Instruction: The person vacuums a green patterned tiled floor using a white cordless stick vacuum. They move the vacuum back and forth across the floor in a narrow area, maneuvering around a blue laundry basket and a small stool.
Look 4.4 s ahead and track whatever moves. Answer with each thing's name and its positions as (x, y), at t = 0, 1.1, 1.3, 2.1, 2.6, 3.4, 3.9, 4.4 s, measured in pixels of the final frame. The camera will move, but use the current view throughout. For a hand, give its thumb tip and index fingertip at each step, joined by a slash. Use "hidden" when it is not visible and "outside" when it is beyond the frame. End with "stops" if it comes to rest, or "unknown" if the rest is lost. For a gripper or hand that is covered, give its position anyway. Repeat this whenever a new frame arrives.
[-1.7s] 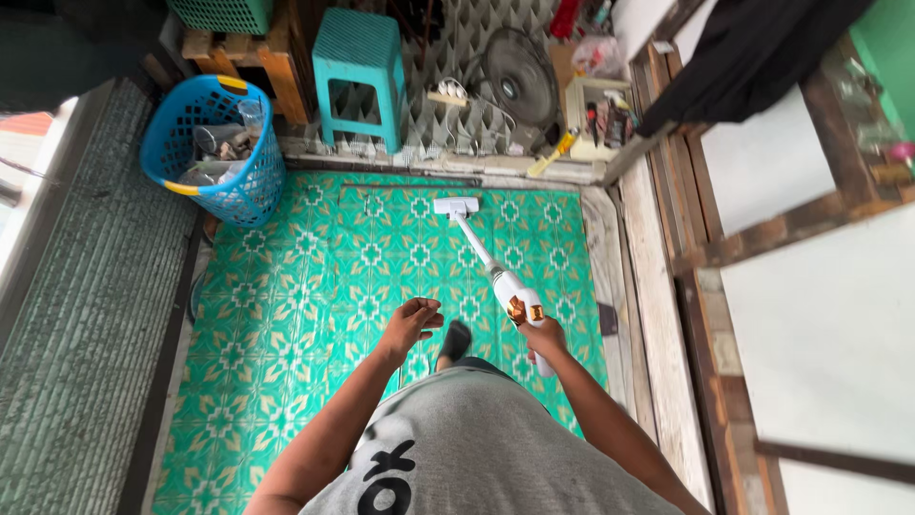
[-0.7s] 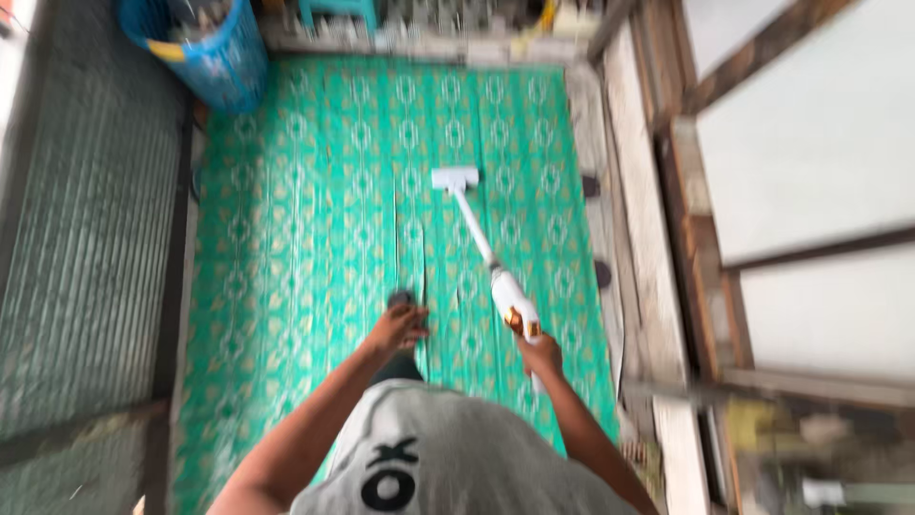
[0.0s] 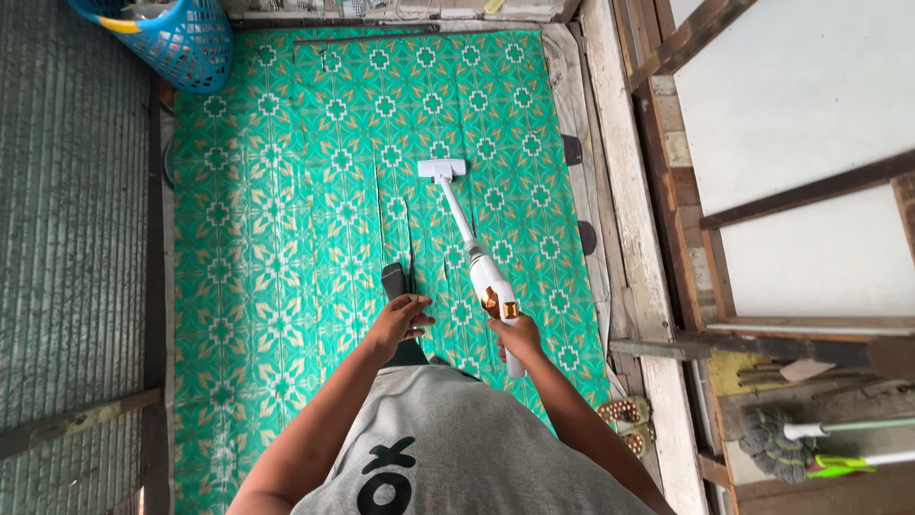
white cordless stick vacuum: (478, 259) (443, 49) (442, 19) (442, 86) (454, 168) (488, 321) (478, 253) (459, 136)
left hand: (422, 299)/(429, 303) (368, 94)/(377, 104) (362, 54)/(372, 65) (364, 111)/(373, 120) (371, 183)/(381, 188) (436, 349)/(444, 351) (414, 305)/(420, 308) (393, 160)/(402, 167)
right hand: (488, 322)/(496, 329) (462, 80)/(476, 86) (458, 48)/(474, 57) (461, 122)/(477, 130) (476, 215)/(492, 221) (514, 386)/(528, 386) (500, 305)/(515, 308) (484, 180)/(496, 187)

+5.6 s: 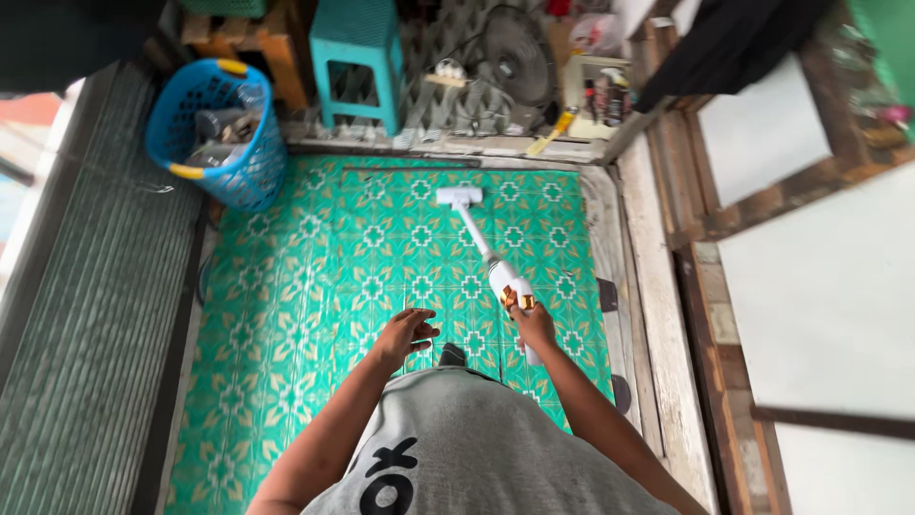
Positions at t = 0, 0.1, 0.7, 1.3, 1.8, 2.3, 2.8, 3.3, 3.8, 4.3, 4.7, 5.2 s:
white cordless stick vacuum: (496, 269) (493, 282) (448, 444) outside outside (467, 496) (463, 376) (482, 264) (481, 285) (469, 413) (478, 513) outside
left hand: (425, 311)/(433, 315) (424, 315)/(432, 319) (346, 503)/(359, 504) outside outside outside (378, 426)/(389, 429) (394, 309)/(405, 313) (393, 329)/(402, 331) (360, 468)/(371, 467) outside outside
right hand: (511, 307)/(523, 310) (510, 322)/(521, 325) outside outside outside outside (479, 437)/(493, 442) (497, 307)/(510, 313) (502, 329)/(515, 335) (485, 475)/(504, 477) outside outside

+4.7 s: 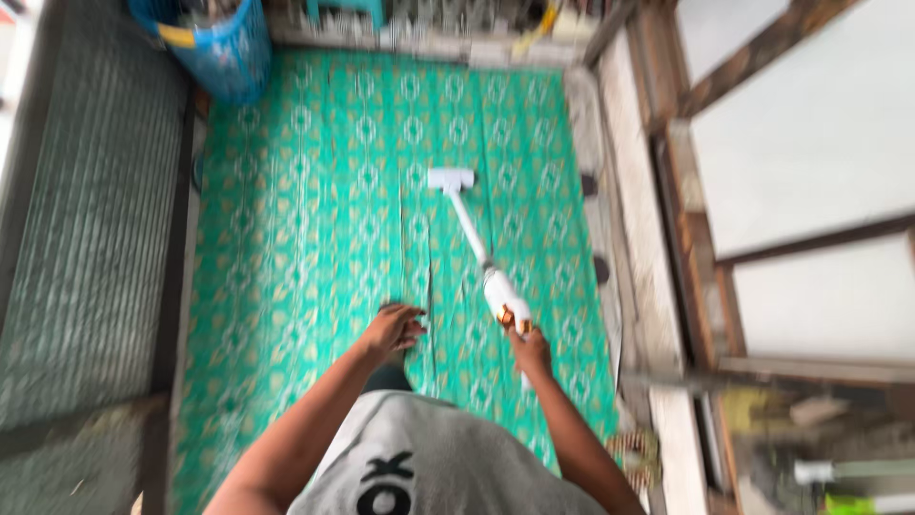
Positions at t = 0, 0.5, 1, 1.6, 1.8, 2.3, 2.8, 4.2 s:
white cordless stick vacuum: (492, 273) (495, 316) (490, 217) (478, 117) (481, 79) (487, 42) (483, 127) (510, 305)
left hand: (416, 308)/(423, 311) (434, 359)/(441, 363) (428, 241)/(435, 247) (410, 137)/(417, 147) (410, 100)/(417, 111) (424, 47)/(431, 59) (411, 143)/(419, 150) (457, 335)/(463, 341)
right hand: (508, 327)/(522, 335) (520, 381)/(532, 384) (510, 265)/(524, 268) (496, 157)/(508, 168) (498, 118)/(508, 129) (510, 75)/(521, 86) (504, 171)/(514, 181) (529, 363)/(542, 364)

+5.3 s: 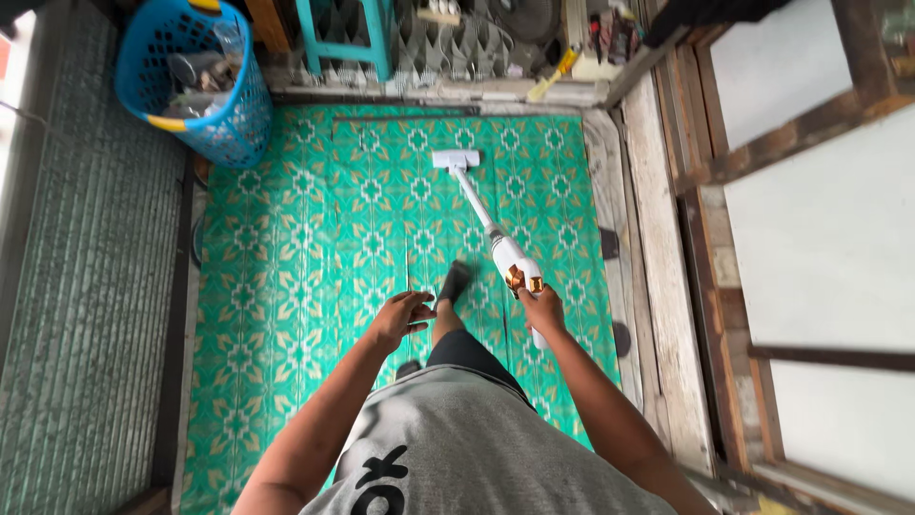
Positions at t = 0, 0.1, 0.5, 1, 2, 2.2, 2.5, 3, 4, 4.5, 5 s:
white cordless stick vacuum: (499, 242) (501, 223) (503, 160) (499, 234) (525, 483) (532, 511) (530, 495) (517, 354) (507, 157) (507, 213) (514, 319)
left hand: (423, 295)/(431, 301) (423, 270)/(431, 276) (431, 193)/(439, 199) (426, 273)/(435, 278) outside outside outside (460, 401)/(467, 405) (443, 198)/(451, 205) (444, 246)/(453, 252) (450, 352)/(458, 356)
right hand: (520, 290)/(530, 298) (522, 269)/(531, 277) (521, 198)/(527, 209) (518, 281)/(525, 284) outside outside outside (537, 417)/(544, 419) (527, 198)/(533, 205) (530, 259)/(536, 267) (541, 378)/(548, 380)

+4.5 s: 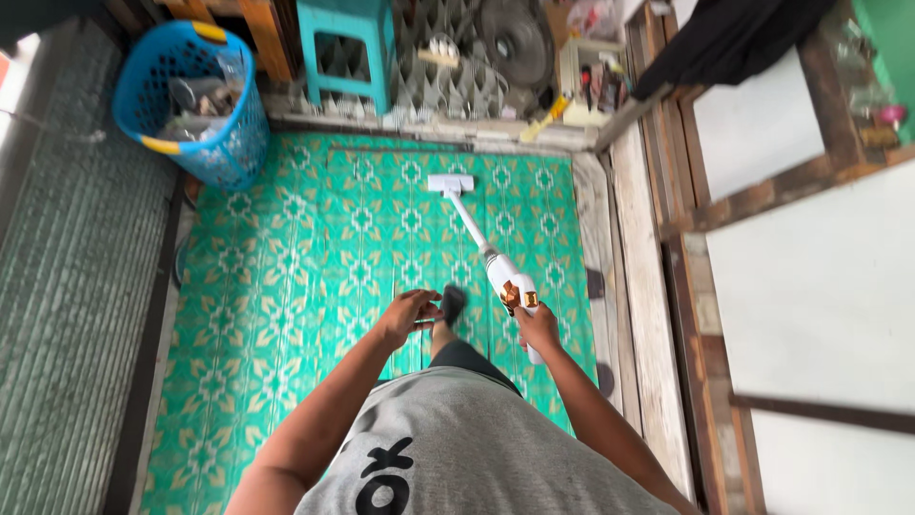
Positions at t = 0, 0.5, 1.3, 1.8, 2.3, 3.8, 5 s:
white cordless stick vacuum: (495, 262) (497, 370) outside outside (512, 361) (496, 311) outside
left hand: (430, 294)/(438, 299) (429, 403)/(438, 407) outside outside (489, 412)/(492, 402) (454, 358)/(459, 353) outside
right hand: (515, 309)/(522, 317) (522, 433)/(529, 435) outside outside (533, 424)/(538, 427) (515, 368)/(521, 380) outside

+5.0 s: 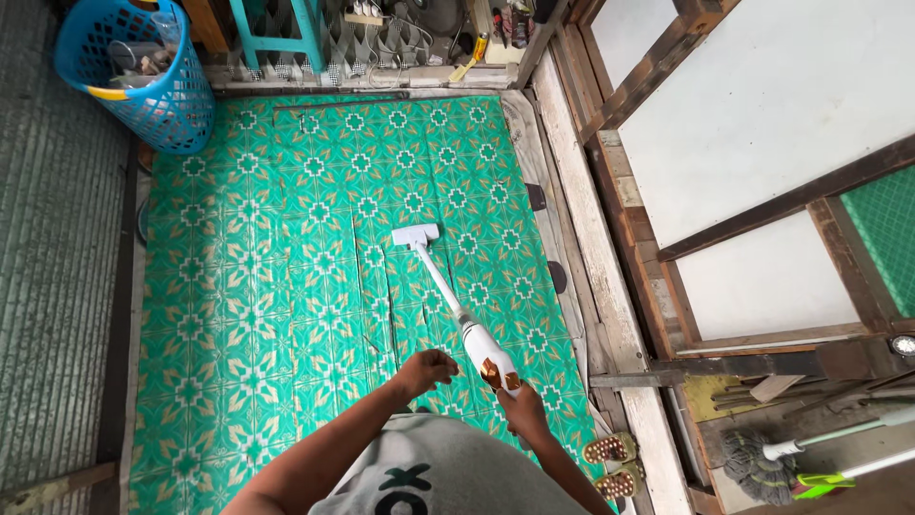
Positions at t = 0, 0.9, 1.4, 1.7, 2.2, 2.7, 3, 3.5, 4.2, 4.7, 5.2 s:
white cordless stick vacuum: (470, 328) (423, 164) (403, 98) (404, 60) (405, 82) (417, 150) (435, 199) (461, 296) (434, 206) (404, 110) (393, 41)
left hand: (450, 366)/(452, 366) (380, 191)/(387, 198) (357, 139)/(365, 147) (348, 84)/(357, 93) (345, 103)/(354, 110) (348, 178)/(357, 186) (376, 231)/(384, 237) (426, 319)/(434, 329) (408, 248)/(417, 257) (369, 150)/(378, 161) (360, 86)/(370, 97)
right hand: (499, 390)/(506, 392) (446, 203)/(455, 214) (423, 132)/(430, 145) (425, 88)/(429, 99) (427, 111)/(434, 122) (442, 188)/(449, 200) (460, 244)/(468, 254) (493, 355)/(501, 358) (455, 251)/(461, 260) (424, 143)/(435, 148) (413, 58)/(422, 70)

